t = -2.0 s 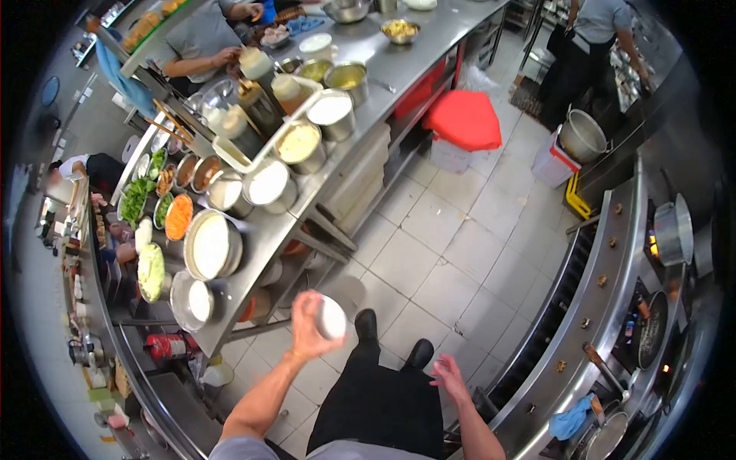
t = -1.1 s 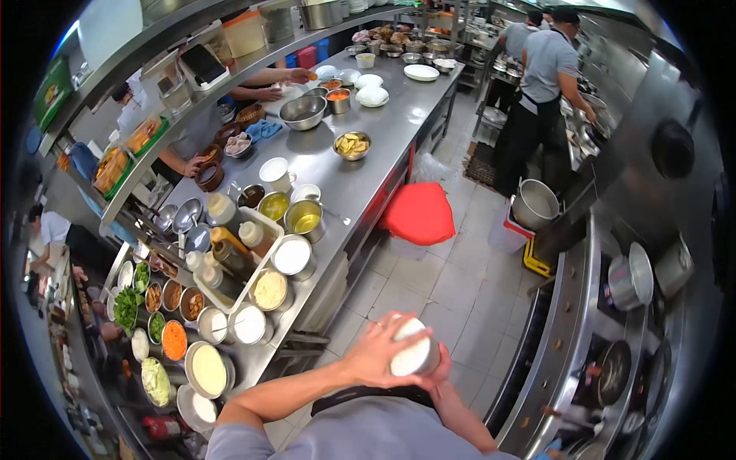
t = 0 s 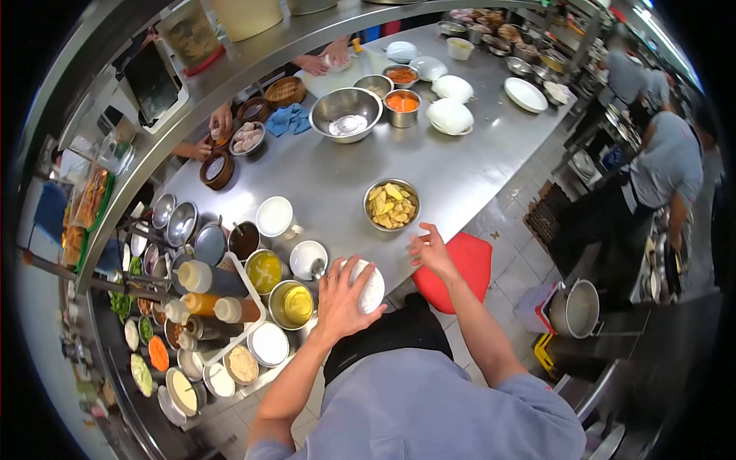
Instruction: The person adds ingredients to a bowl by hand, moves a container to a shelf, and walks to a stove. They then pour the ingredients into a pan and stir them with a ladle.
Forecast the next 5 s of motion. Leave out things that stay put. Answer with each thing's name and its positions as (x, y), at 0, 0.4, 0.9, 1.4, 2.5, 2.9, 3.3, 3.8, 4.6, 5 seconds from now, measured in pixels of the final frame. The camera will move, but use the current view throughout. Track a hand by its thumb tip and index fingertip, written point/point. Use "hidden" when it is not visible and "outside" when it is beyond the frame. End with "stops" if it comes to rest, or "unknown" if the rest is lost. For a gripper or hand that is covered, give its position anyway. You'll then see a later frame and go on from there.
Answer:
translucent plastic spice jar: (368, 287) (374, 272) (394, 258) (384, 254) stops
white round jar lid: (365, 286) (372, 269) (391, 255) (354, 226) (344, 335) (344, 334) (346, 333) (348, 338) stops
left hand: (380, 306)/(372, 266) (393, 283)/(371, 245) (411, 269)/(388, 230) (373, 227)/(343, 215) (325, 332)/(337, 316) (325, 331)/(337, 316) (330, 328)/(335, 314) (331, 335)/(338, 321) (331, 340)/(336, 325) (326, 342)/(337, 326)
right hand: (413, 234)/(419, 226) (408, 216)/(408, 205) (422, 249)/(426, 225) (388, 275)/(396, 228) (383, 247)/(375, 249) (387, 246)/(379, 238) (408, 191)/(403, 185) (397, 212)/(388, 207) (387, 260)/(376, 258) (390, 259)/(380, 258)

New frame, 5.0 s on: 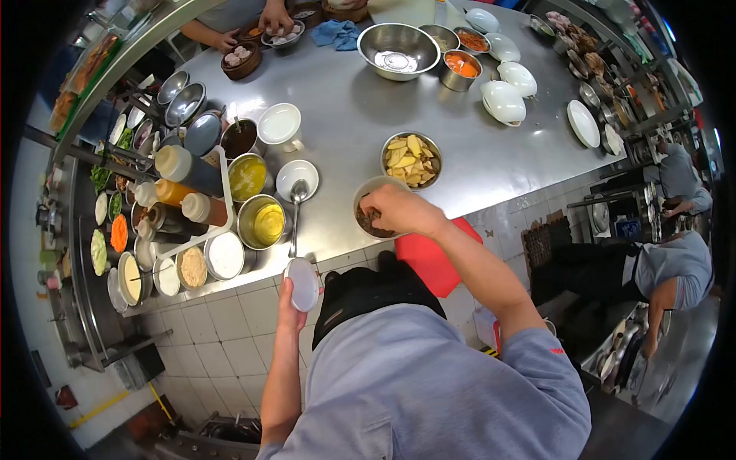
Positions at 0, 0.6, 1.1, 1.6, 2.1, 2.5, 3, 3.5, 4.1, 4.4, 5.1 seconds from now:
right hand: (382, 216)/(372, 210) (430, 157)/(427, 145) (442, 154)/(437, 144) (420, 167)/(423, 156) (434, 232)/(435, 219) (395, 210)/(385, 201) (385, 208)/(380, 203) (386, 212)/(378, 207) (425, 155)/(424, 141) (436, 143)/(435, 137) (388, 222)/(374, 216)

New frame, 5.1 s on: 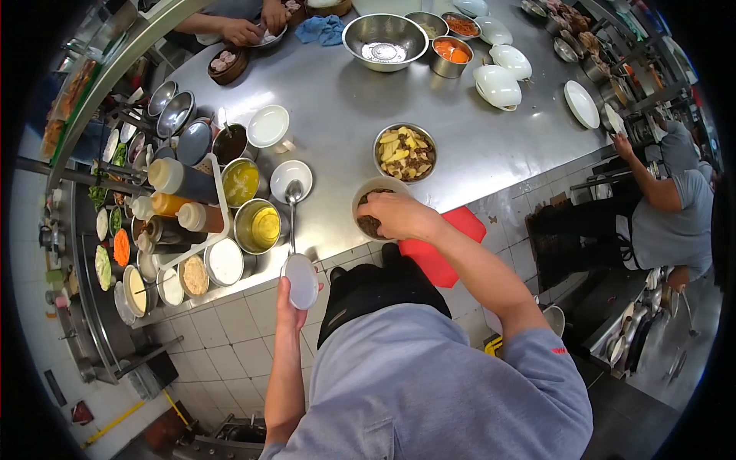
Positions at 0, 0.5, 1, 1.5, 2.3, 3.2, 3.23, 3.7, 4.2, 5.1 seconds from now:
translucent plastic spice jar: (379, 208) (379, 208) (379, 208) (379, 208) (366, 200) (364, 200) (364, 200) (364, 200) (364, 200) (382, 198)
white round jar lid: (300, 281) (297, 287) (297, 284) (295, 283) (297, 288) (291, 292) (291, 292) (288, 294) (291, 280) (384, 194)
right hand: (383, 218)/(369, 213) (374, 219)/(368, 214) (382, 206)/(376, 204) (389, 241)/(380, 184) (367, 225)/(392, 160) (363, 209)/(355, 199) (363, 210)/(355, 199) (363, 211)/(353, 205) (370, 195)/(363, 183) (441, 146)/(443, 142)

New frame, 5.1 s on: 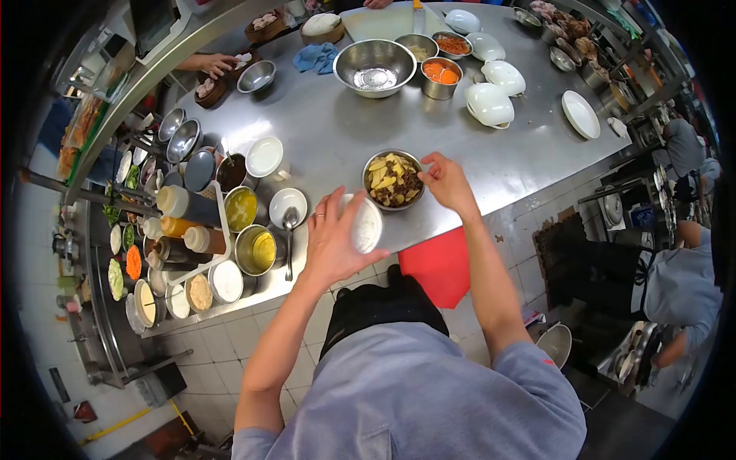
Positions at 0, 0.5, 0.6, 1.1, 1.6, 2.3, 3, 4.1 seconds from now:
translucent plastic spice jar: (363, 225) (371, 228) (371, 254) (291, 391) (232, 422) (203, 322) (208, 303) (196, 241)
white round jar lid: (360, 223) (363, 223) (350, 242) (230, 398) (217, 436) (186, 321) (193, 303) hidden
left hand: (383, 251)/(360, 191) (380, 245)/(355, 194) (376, 258)/(335, 213) (249, 421)/(225, 372) (226, 436)/(205, 429) (272, 415)/(265, 412) (287, 419)/(284, 415) (292, 413)/(288, 409)
right hand: (423, 172)/(426, 168) (377, 275)/(395, 226) (371, 283)/(391, 227) (296, 379)/(289, 383) (244, 432)/(217, 415) (197, 341)/(197, 323) (203, 324)/(209, 307) (192, 258)/(197, 247)

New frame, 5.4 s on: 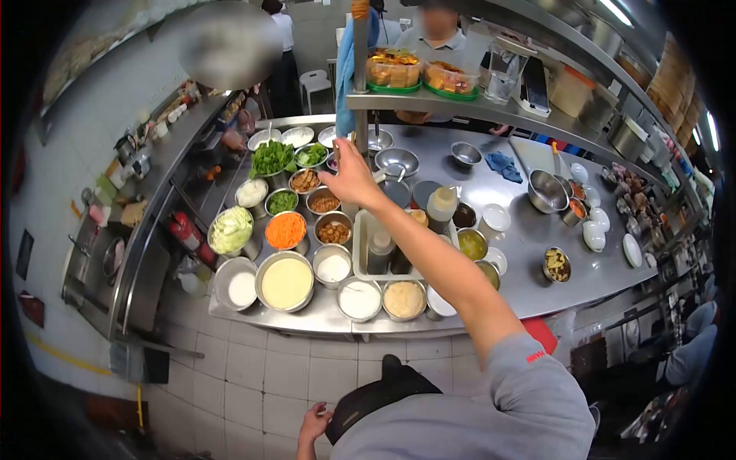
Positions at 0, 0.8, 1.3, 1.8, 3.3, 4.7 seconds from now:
left hand: (334, 411)/(326, 403) (259, 161)/(268, 145) (328, 96)/(346, 92) unknown
right hand: (324, 169)/(340, 138) (314, 92)/(321, 87) (365, 110)/(366, 114) unknown

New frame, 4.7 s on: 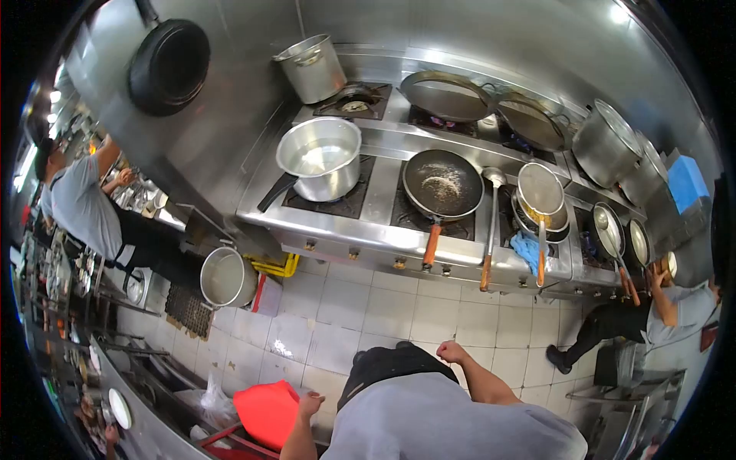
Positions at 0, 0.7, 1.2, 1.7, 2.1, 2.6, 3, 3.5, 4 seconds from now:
long steel ladle with wooden handle: (491, 225) (491, 225) (491, 225) (494, 221) (492, 251) (487, 270) (494, 262) (493, 264) (474, 267)
left hand: (325, 396)/(318, 392) (369, 368)/(366, 368) (365, 365)/(360, 365) (353, 386)/(351, 386) (337, 403)/(340, 405) (320, 388)/(321, 387) (316, 402)/(318, 403) (338, 379)/(339, 379) (475, 312)/(471, 310)
right hand: (439, 350)/(438, 352) (485, 336)/(485, 341) (489, 301)/(490, 298) (484, 246)/(488, 250) (482, 279)/(485, 284) (470, 300)/(473, 303) (474, 288)/(477, 299) (482, 284)/(485, 297) (477, 273)/(467, 282)

